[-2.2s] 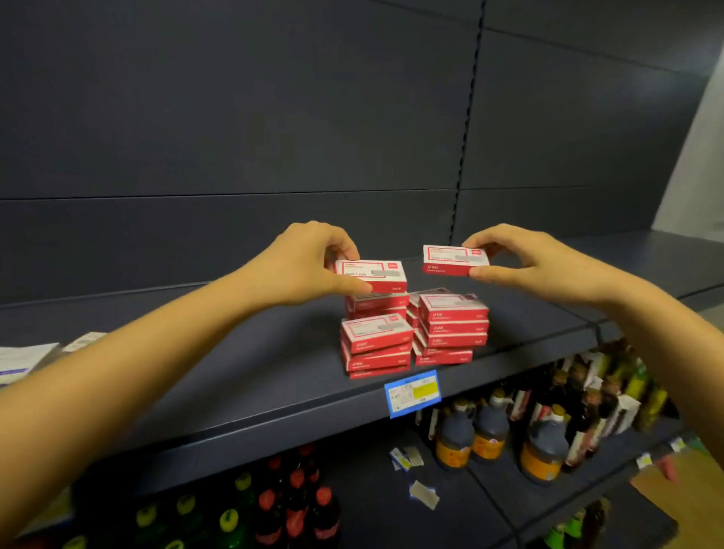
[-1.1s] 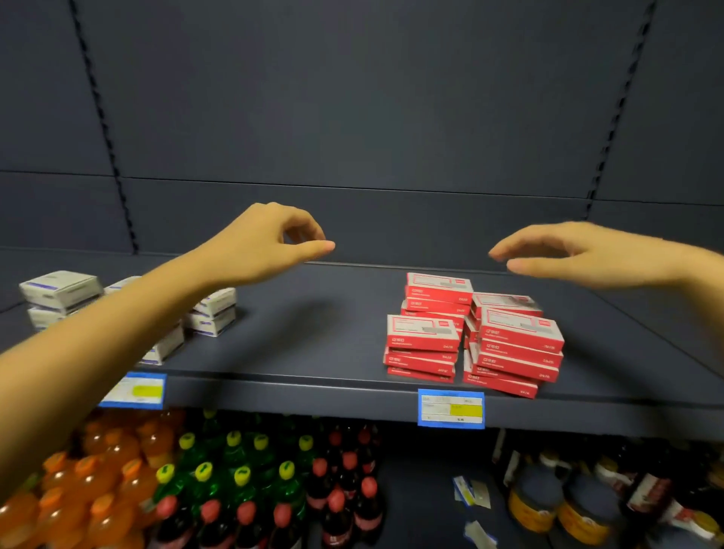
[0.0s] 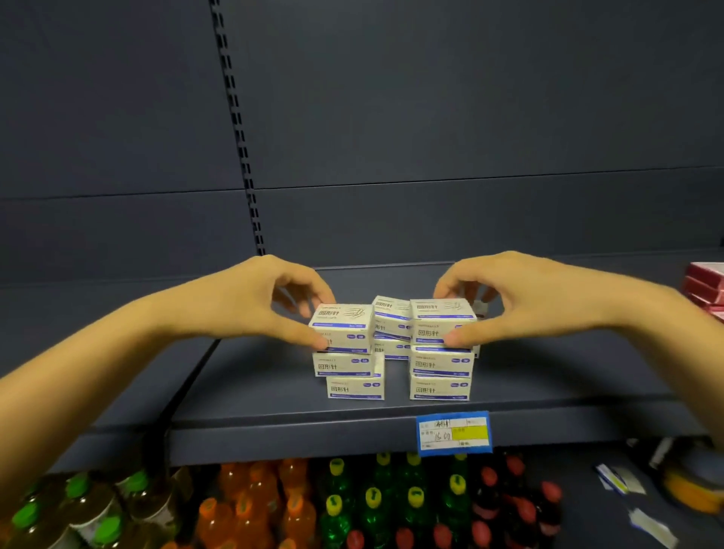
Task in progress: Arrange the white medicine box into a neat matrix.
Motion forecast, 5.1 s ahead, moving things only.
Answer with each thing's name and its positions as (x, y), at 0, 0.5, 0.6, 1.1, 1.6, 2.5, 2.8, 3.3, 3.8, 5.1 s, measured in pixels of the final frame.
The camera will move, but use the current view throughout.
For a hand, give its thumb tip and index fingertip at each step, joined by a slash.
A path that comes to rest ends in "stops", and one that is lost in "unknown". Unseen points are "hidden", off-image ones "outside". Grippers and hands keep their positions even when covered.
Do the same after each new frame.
white and blue paper clip box: (342, 326) (368, 248) (373, 243) (375, 274) (380, 278) (383, 264) stops
white and blue paper clip box: (442, 321) (442, 233) (438, 225) (425, 252) (420, 275) (415, 261) stops
white and blue paper clip box: (391, 316) (391, 316) (391, 316) (391, 316) (391, 316) (396, 307) (396, 307) (377, 266) (376, 288) (385, 274)
white and blue paper clip box: (460, 312) (460, 312) (460, 312) (460, 312) (460, 312) (460, 312) (460, 312) (440, 278) (425, 288) (420, 272)
left hand: (335, 348)/(343, 312) (365, 260)/(360, 239) (369, 252)/(364, 234) (371, 283)/(367, 268) (375, 282)/(370, 263) (387, 323)/(403, 302) (390, 323)/(399, 304) (384, 284)/(367, 265) (377, 301)/(368, 282) unknown
right hand: (447, 341)/(433, 306) (440, 243)/(439, 228) (434, 235)/(436, 219) (424, 263)/(425, 247) (420, 283)/(422, 263) (458, 294)/(445, 285) (466, 327)/(456, 302) (439, 285)/(432, 266) (423, 294)/(417, 275) (461, 327)/(441, 316)

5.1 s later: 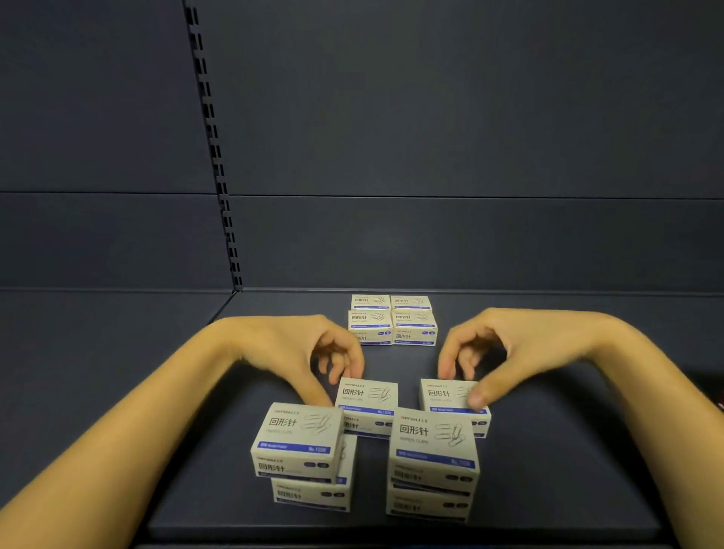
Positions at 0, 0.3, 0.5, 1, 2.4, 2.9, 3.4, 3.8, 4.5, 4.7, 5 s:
white and blue paper clip box: hidden (372, 393) (370, 371) (366, 349) stops
white and blue paper clip box: (454, 402) (453, 400) (450, 392) (424, 350) (416, 351) stops
white and blue paper clip box: (297, 441) (297, 441) (297, 441) (297, 441) (302, 439) (354, 372) (362, 375) (367, 375) (366, 381) stops
white and blue paper clip box: (433, 449) (433, 449) (433, 449) (433, 449) (435, 448) (443, 366) (433, 378) (424, 375) stops
white and blue paper clip box: (313, 490) (313, 490) (313, 490) (313, 490) (313, 490) (313, 490) (313, 490) (313, 490) (313, 478) (330, 466) (363, 433)
white and blue paper clip box: (429, 505) (429, 505) (429, 505) (429, 505) (429, 505) (429, 505) (429, 505) (429, 505) (429, 505) (428, 493) (447, 434)
right hand: (463, 405)/(438, 381) (475, 429)/(447, 393) (466, 406)/(451, 382) (432, 362)/(427, 336) (453, 516)/(424, 427) (458, 388)/(443, 353) (441, 396)/(440, 360) (430, 396)/(431, 357) (464, 489)/(430, 428) (449, 539)/(429, 453) (458, 454)/(448, 410)

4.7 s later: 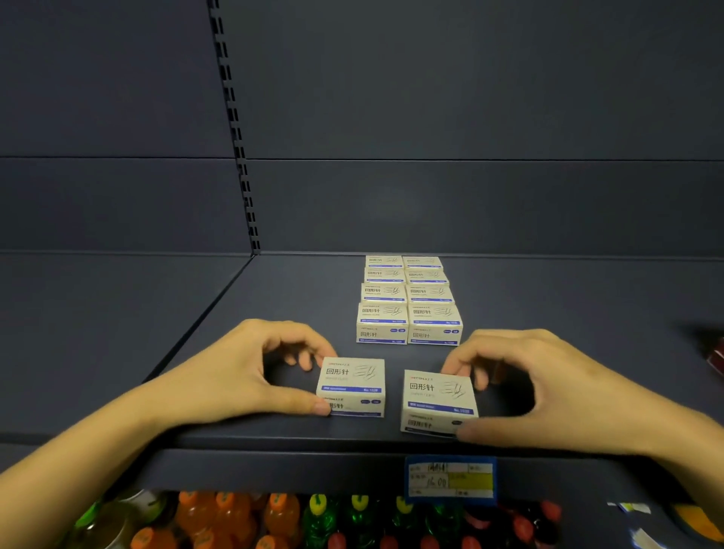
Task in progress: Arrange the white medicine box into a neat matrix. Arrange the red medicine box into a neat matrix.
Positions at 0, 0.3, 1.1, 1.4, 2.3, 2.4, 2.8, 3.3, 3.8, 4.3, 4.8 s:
white and blue paper clip box: (384, 292) (384, 292) (384, 292) (384, 292) (384, 292) (384, 292) (383, 306) (385, 305) (392, 306) stops
white and blue paper clip box: (352, 386) (381, 361) (387, 348) (387, 355) (387, 355) (387, 355) (387, 355) (387, 373) (386, 372) (390, 366) (390, 366)
white and blue paper clip box: (439, 403) (456, 364) (445, 350) (447, 357) (447, 357) (447, 357) (447, 357) (451, 373) (450, 374) (457, 368) (457, 368)
left hand: (331, 411)/(348, 362) (365, 388)/(370, 344) (379, 375)/(367, 328) (375, 377)/(357, 323) (375, 236)/(391, 256) (376, 236)/(391, 257) (371, 243)/(394, 276) (375, 245)/(400, 283) (379, 271)/(405, 298) (436, 275)/(442, 287) outside/(706, 305)
right hand: (457, 444)/(439, 380) (466, 385)/(457, 347) (459, 367)/(455, 333) (451, 381)/(448, 321) (430, 236)/(413, 255) (429, 239)/(413, 256) (448, 243)/(418, 269) (453, 252)/(434, 289) (459, 277)/(439, 303) (522, 304)/(499, 303) outside

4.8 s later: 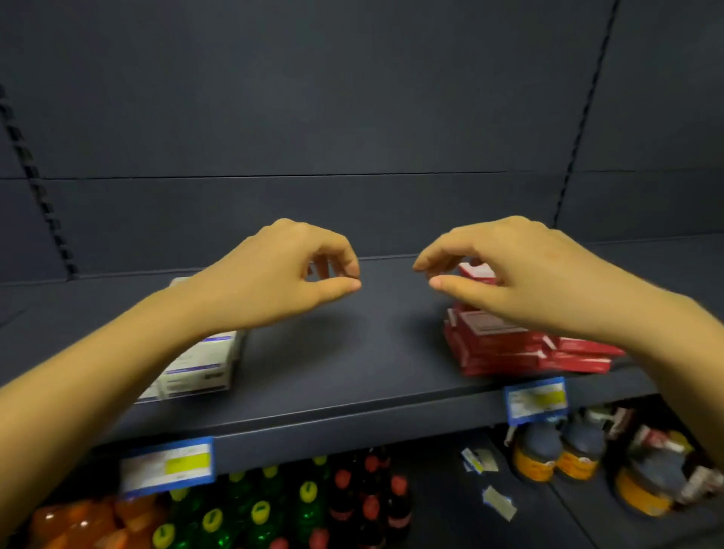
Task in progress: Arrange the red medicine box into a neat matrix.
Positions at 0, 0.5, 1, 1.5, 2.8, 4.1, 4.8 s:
red and white staple box: (480, 273) (480, 273) (468, 273) (402, 268) (414, 269) stops
red and white staple box: hidden (582, 281) (574, 279) (520, 238) (472, 255) stops
red and white staple box: hidden (480, 297) (480, 297) (480, 297) (480, 297) (386, 247) (380, 265)
red and white staple box: hidden (491, 309) (491, 309) (491, 309) (491, 309) (489, 296) (458, 254)
left hand: (365, 283)/(361, 283) (505, 274)/(484, 255) (480, 275)/(464, 259) (402, 268)/(390, 254) (444, 251)/(440, 248) (388, 253)/(381, 238) (380, 269)/(372, 254)
right hand: (425, 278)/(405, 267) (593, 270)/(562, 261) (620, 292)/(549, 284) (547, 250)/(508, 244) (464, 248)/(452, 241) (513, 305)/(500, 292) (470, 255)/(467, 252)

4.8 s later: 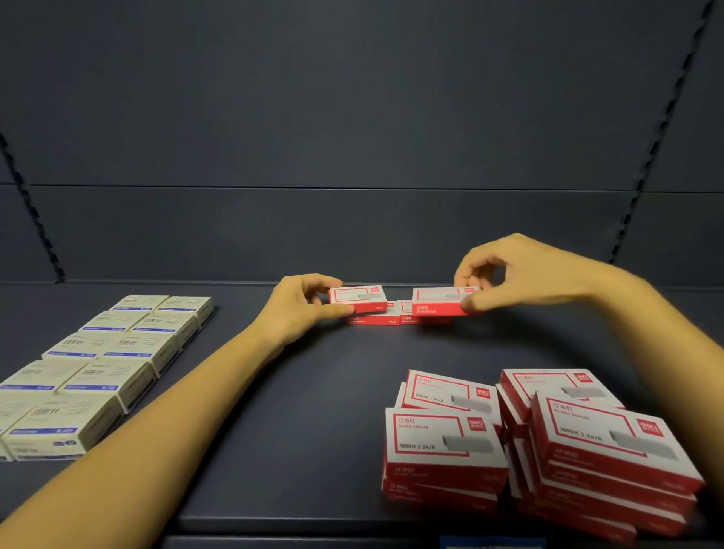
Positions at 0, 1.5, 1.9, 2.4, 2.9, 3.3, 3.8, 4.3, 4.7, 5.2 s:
red and white staple box: (358, 299) (375, 304) stops
red and white staple box: (443, 301) (428, 304) stops
red and white staple box: (451, 393) (451, 393) (451, 393) (448, 390) (389, 331) (367, 333) (373, 334) (374, 335) (380, 336) (380, 336)
red and white staple box: (557, 385) (557, 385) (557, 385) (558, 389) (547, 375) (449, 333) (432, 338) (432, 339) (437, 355) (437, 355)
left hand: (353, 306)/(348, 286) (382, 288)/(377, 261) (403, 395)/(429, 361) (411, 405)/(432, 379) (366, 340)/(375, 319) (349, 343)/(356, 321) (355, 344)/(351, 323) (359, 337)/(356, 323) (383, 325)/(381, 310) (404, 418)/(422, 387)
right hand: (460, 304)/(458, 298) (451, 298)/(442, 281) (542, 346)/(512, 342) (623, 414)/(558, 377) (601, 386)/(550, 363) (471, 339)/(459, 322) (455, 342)/(444, 319) (449, 341)/(439, 315) (471, 318)/(463, 303) (576, 376)/(538, 364)

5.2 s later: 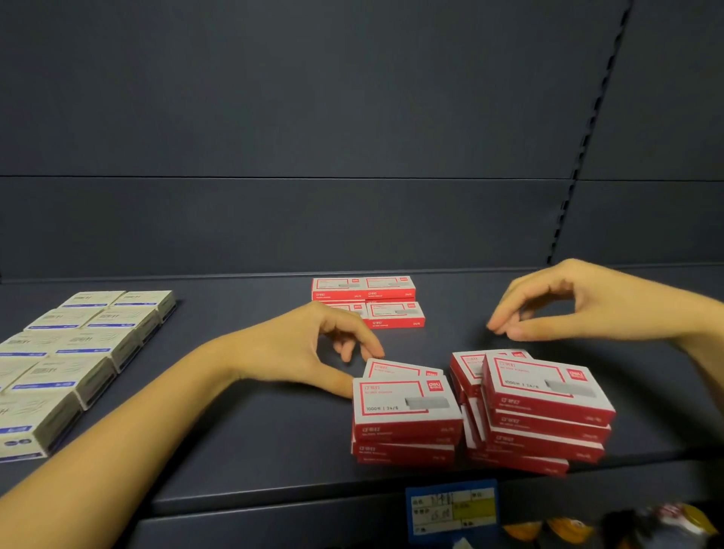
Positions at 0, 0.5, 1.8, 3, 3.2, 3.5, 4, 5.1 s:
red and white staple box: (403, 370) (374, 335) (339, 308) stops
red and white staple box: (481, 363) (481, 364) (395, 306) stops
red and white staple box: (407, 408) (407, 408) (407, 408) (383, 383) (346, 343) (335, 344) (331, 339) (352, 337)
red and white staple box: (547, 388) (547, 388) (547, 388) (543, 387) (528, 370) (441, 316) (413, 339) (403, 338)
left hand: (370, 389)/(387, 361) (350, 345)/(353, 326) (323, 311)/(324, 298) (355, 405)/(358, 377) (324, 363)/(332, 341) (319, 355)/(321, 339) (312, 348)/(309, 335) (357, 400)/(366, 370)
right hand: (516, 337)/(486, 331) (539, 382)/(493, 352) (413, 310)/(403, 291) (589, 431)/(534, 374) (568, 400)/(518, 364) (460, 330)/(435, 313) (426, 347)/(417, 321) (502, 344)/(472, 338)

